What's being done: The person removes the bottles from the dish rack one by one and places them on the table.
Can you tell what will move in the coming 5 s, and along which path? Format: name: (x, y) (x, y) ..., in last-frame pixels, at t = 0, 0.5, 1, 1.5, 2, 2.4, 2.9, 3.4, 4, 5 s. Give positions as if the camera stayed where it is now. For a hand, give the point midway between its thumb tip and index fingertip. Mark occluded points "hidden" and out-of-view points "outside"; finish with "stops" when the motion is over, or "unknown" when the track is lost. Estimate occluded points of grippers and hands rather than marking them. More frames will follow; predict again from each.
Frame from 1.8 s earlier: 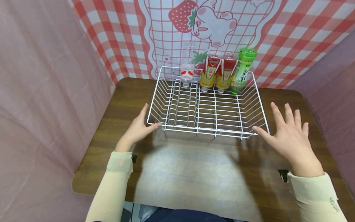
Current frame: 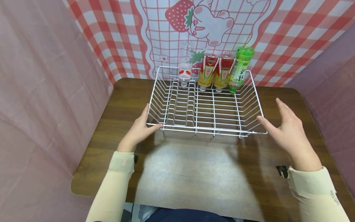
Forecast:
right hand: (271, 108) (272, 104) (270, 97) (266, 92) (264, 88) (262, 85) (261, 81) (258, 79) (256, 77) (253, 75)

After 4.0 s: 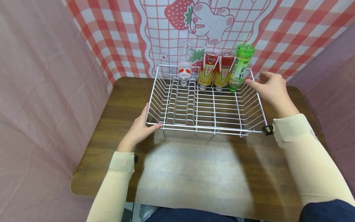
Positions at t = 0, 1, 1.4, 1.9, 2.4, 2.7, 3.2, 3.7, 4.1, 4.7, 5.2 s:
right hand: (257, 75) (254, 74) (253, 73) (250, 74) (248, 75) (247, 76) (246, 77) (246, 75) (245, 76) (241, 78) (240, 78)

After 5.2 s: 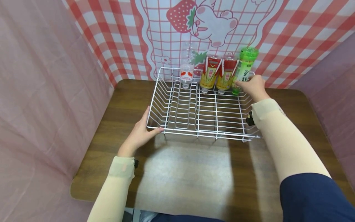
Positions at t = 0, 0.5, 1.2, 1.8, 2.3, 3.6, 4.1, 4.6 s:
green tea bottle: (244, 70) (244, 70) (244, 70) (246, 69) (248, 67) (253, 65) stops
right hand: (243, 81) (242, 80) (240, 79) (241, 79) (242, 78) (249, 75) stops

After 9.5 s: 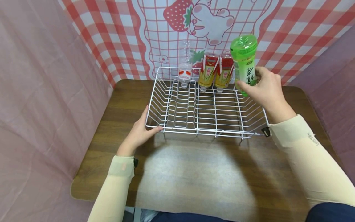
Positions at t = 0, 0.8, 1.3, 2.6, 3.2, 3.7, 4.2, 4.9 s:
green tea bottle: (245, 64) (241, 68) (238, 70) (233, 77) (233, 78) (231, 80) (230, 82) (228, 83)
right hand: (247, 75) (244, 80) (243, 82) (240, 89) (240, 91) (240, 92) (239, 94) (237, 94)

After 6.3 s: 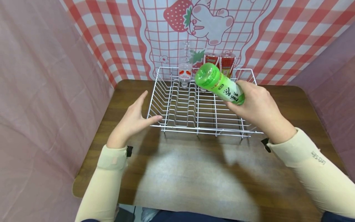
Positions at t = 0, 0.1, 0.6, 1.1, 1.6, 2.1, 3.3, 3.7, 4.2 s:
green tea bottle: (222, 86) (222, 86) (221, 88) (219, 90) (217, 93) (214, 95) (210, 100) (208, 102) (207, 103)
right hand: (233, 96) (233, 96) (232, 97) (231, 98) (229, 100) (228, 102) (223, 105) stops

